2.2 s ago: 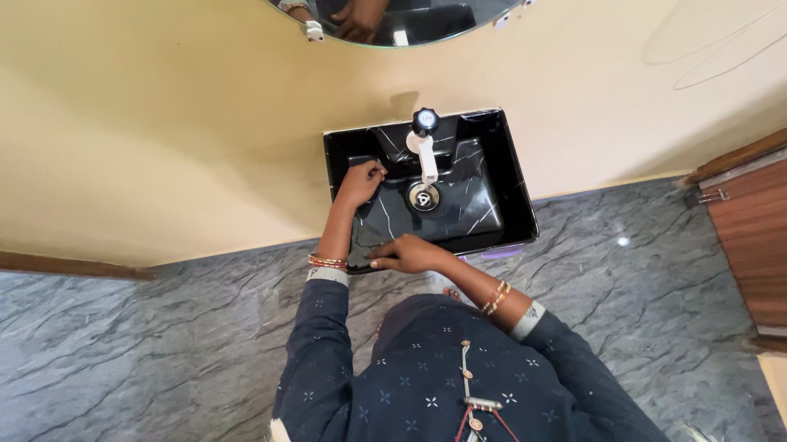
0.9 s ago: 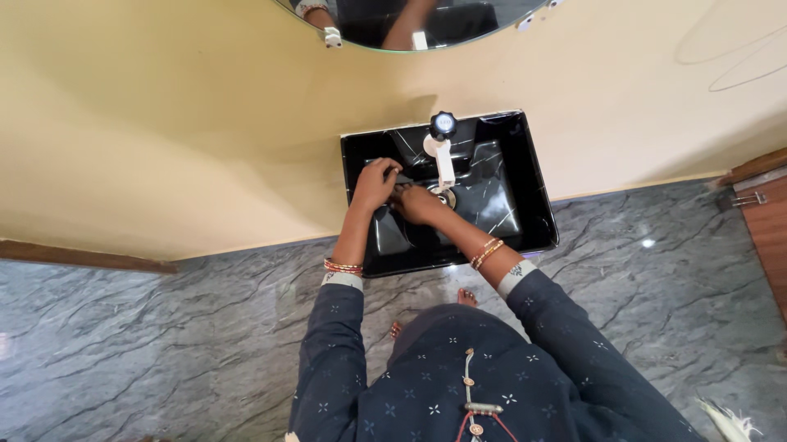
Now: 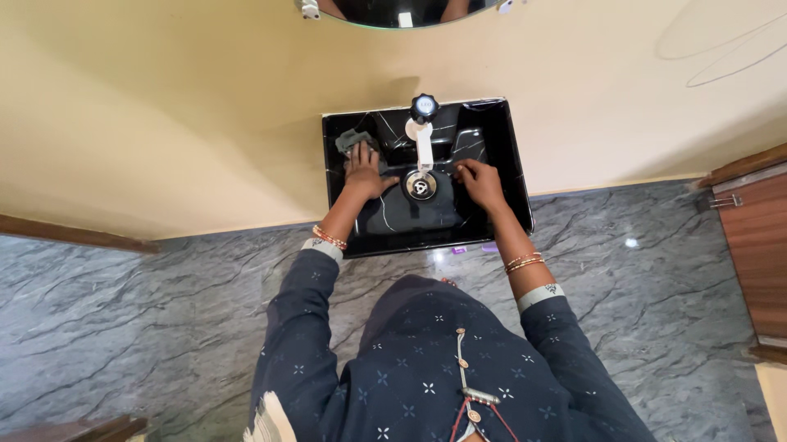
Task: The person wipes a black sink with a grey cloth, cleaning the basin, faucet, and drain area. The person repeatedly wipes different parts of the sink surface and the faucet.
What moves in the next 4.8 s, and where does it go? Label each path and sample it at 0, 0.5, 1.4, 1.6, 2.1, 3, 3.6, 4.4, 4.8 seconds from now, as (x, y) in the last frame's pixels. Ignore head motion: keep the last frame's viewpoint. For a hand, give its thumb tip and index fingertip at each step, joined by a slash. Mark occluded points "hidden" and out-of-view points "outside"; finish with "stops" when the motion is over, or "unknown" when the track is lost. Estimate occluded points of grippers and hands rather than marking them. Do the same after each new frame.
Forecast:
grey cloth: (355, 145) (368, 180) (379, 194) (363, 164) (401, 194) (466, 168) (467, 156) (445, 131) (397, 126)
left hand: (396, 177)/(374, 147) (417, 228)/(393, 185) (420, 225)/(394, 195) (406, 196)/(380, 165) (441, 225)/(425, 200) (425, 202)/(421, 176) (413, 174)/(405, 140) (410, 178)/(408, 139) (385, 162)/(382, 131)
right hand: (460, 167)/(456, 165) (457, 170)/(455, 167) (458, 171)/(453, 171) (457, 173)/(454, 174) (434, 202)/(426, 182) (458, 190)/(465, 162) (466, 152)/(467, 140) (433, 167)/(434, 136) (393, 169)/(389, 140)

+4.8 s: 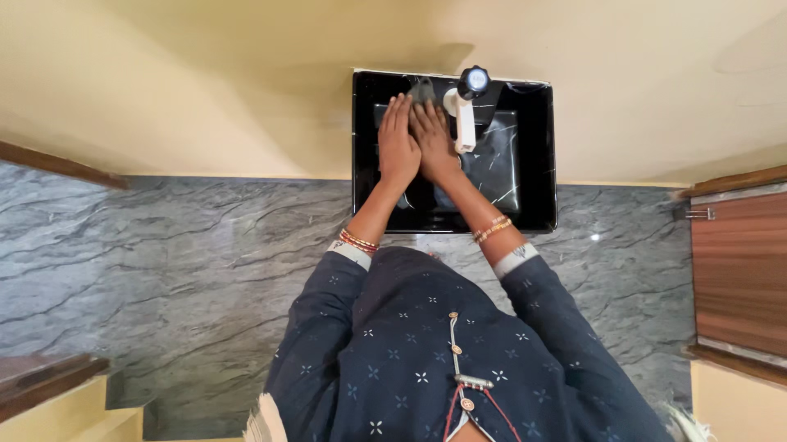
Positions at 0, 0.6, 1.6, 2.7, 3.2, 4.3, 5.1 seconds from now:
grey cloth: (423, 95) (425, 105) hidden (480, 163) (439, 178) (438, 189) (363, 105)
left hand: (406, 134)/(409, 99) (407, 136)/(410, 99) (399, 134)/(395, 102) (411, 143)/(412, 141) (418, 158)/(418, 156) (422, 152)/(422, 148) (376, 127)/(373, 108)
right hand: (411, 141)/(411, 109) (426, 148)/(420, 114) (399, 188)/(395, 168) (440, 185)/(460, 150) (427, 213)/(417, 186) (409, 219)/(402, 196) (375, 162)/(362, 137)

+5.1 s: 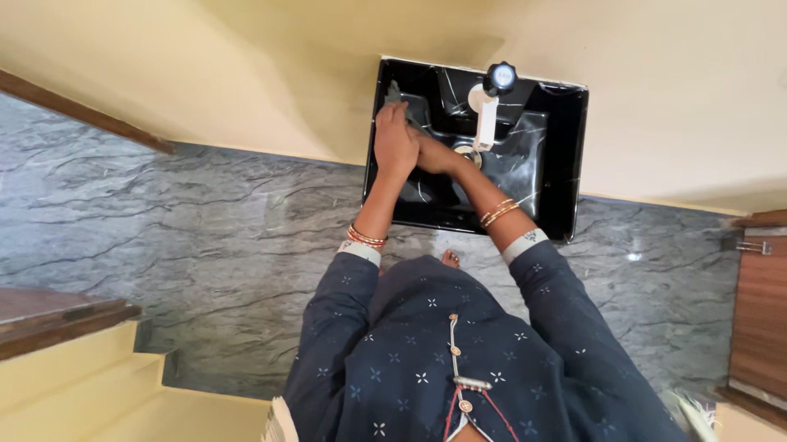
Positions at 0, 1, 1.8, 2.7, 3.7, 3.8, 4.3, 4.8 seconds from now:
grey cloth: (395, 98) (382, 127) (363, 133) (480, 182) (499, 177) (501, 173) (515, 147) (514, 126)
left hand: (406, 122)/(405, 102) (384, 169)/(386, 137) (374, 184)/(373, 146) (495, 230)/(487, 214) (449, 191)/(450, 166) (449, 189)/(450, 167) (443, 182)/(446, 167) (430, 169)/(429, 157)
right hand: (401, 156)/(391, 130) (450, 153)/(443, 146) (445, 162)/(438, 152) (505, 212)/(498, 195) (478, 207)/(484, 175) (482, 205)/(487, 170) (487, 191)/(497, 151) (494, 161)/(498, 126)

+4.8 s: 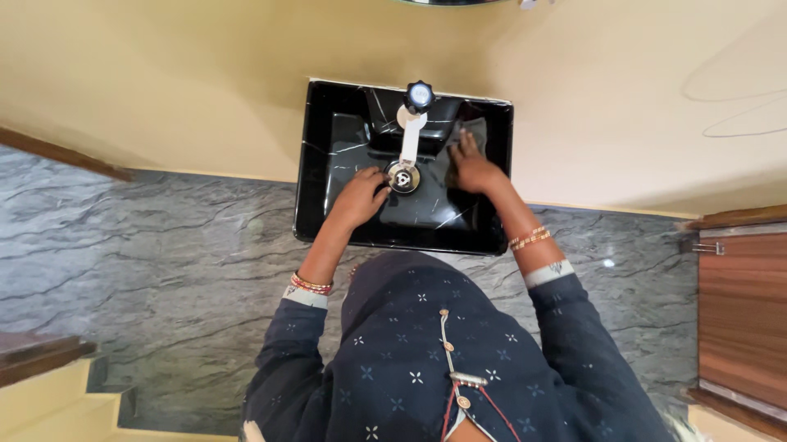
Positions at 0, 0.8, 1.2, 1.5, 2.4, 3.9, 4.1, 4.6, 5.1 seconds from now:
grey cloth: (469, 142) (434, 223) (386, 225) (462, 217) (506, 188) (490, 233) (459, 224) (404, 191) (352, 171)
left hand: (388, 191)/(386, 179) (398, 193)/(401, 176) (387, 184)/(388, 172) (388, 187)/(388, 174) (389, 182)/(390, 175) (398, 189)/(401, 184) (405, 193)/(409, 187) (433, 236)/(439, 209) (387, 219)/(382, 183)
right hand: (453, 178)/(453, 144) (438, 238)/(427, 226) (399, 235)/(388, 228) (463, 234)/(459, 226) (507, 211)/(499, 195) (492, 243)/(493, 232) (462, 235)/(459, 219) (445, 192)/(440, 183) (447, 197)/(445, 186)

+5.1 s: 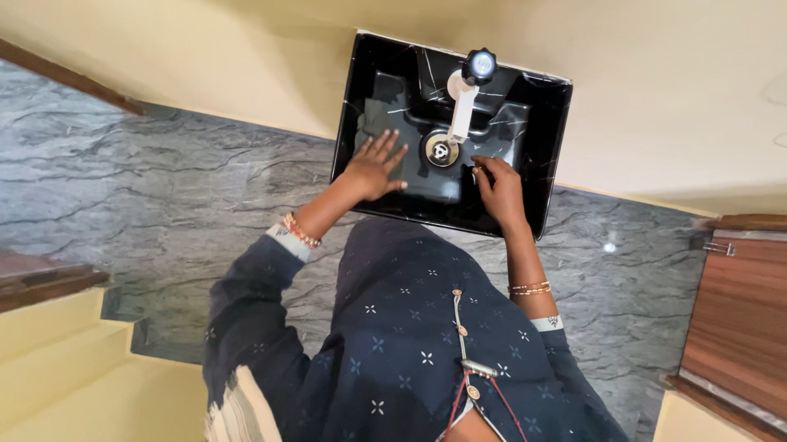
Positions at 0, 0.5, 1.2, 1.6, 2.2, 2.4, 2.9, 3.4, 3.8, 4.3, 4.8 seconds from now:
grey cloth: (376, 126) (363, 50) (343, 115) (313, 160) (401, 205) (422, 201) (370, 204) (421, 206) (487, 229) (470, 176) (452, 120)
left hand: (405, 183)/(405, 144) (369, 90)/(369, 54) (342, 137)/(329, 90) (317, 193)/(293, 151) (409, 231)/(439, 205) (429, 231)/(448, 216) (378, 220)/(369, 168) (390, 169)/(394, 143) (405, 153)/(408, 136) (400, 154)/(402, 141) (400, 152)/(402, 138)
right hand: (475, 169)/(474, 158) (476, 165)/(475, 155) (459, 173)/(456, 164) (442, 175)/(440, 167) (445, 168)/(441, 159) (442, 180)/(436, 169) (373, 229)/(378, 178) (442, 237)/(439, 206) (528, 230)/(514, 223) (473, 109)/(480, 77) (466, 130)/(466, 103)

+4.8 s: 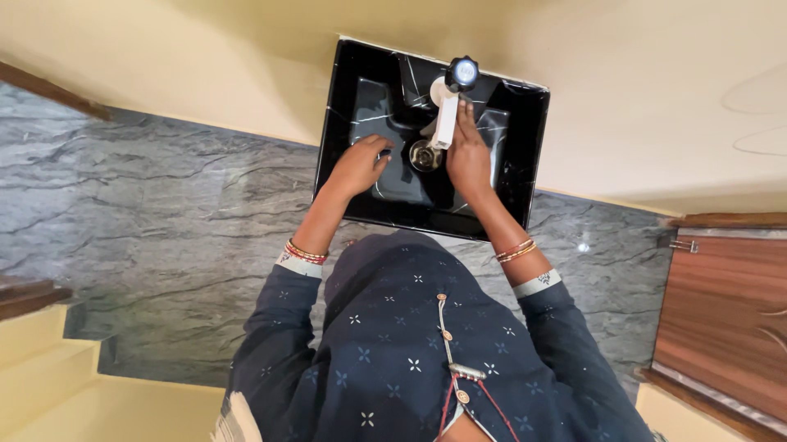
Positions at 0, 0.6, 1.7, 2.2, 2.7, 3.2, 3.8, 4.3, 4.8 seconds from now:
grey cloth: (440, 125) (394, 85) (462, 140) (484, 85) (484, 90) (473, 120) (466, 141) (424, 178) (395, 163)
left hand: (390, 159)/(392, 145) (387, 160)/(390, 148) (388, 160)/(389, 151) (387, 159)/(389, 150) (387, 164)/(390, 154) (401, 184)/(407, 164) (400, 185)/(408, 157) (396, 193)/(412, 150) (406, 195)/(409, 163)
right hand: (455, 135)/(454, 108) (394, 110)/(405, 69) (470, 152)/(455, 137) (463, 113)/(467, 82) (473, 116)/(473, 88) (462, 145)/(460, 123) (464, 167)/(463, 142) (406, 194)/(413, 179) (459, 158)/(455, 152)

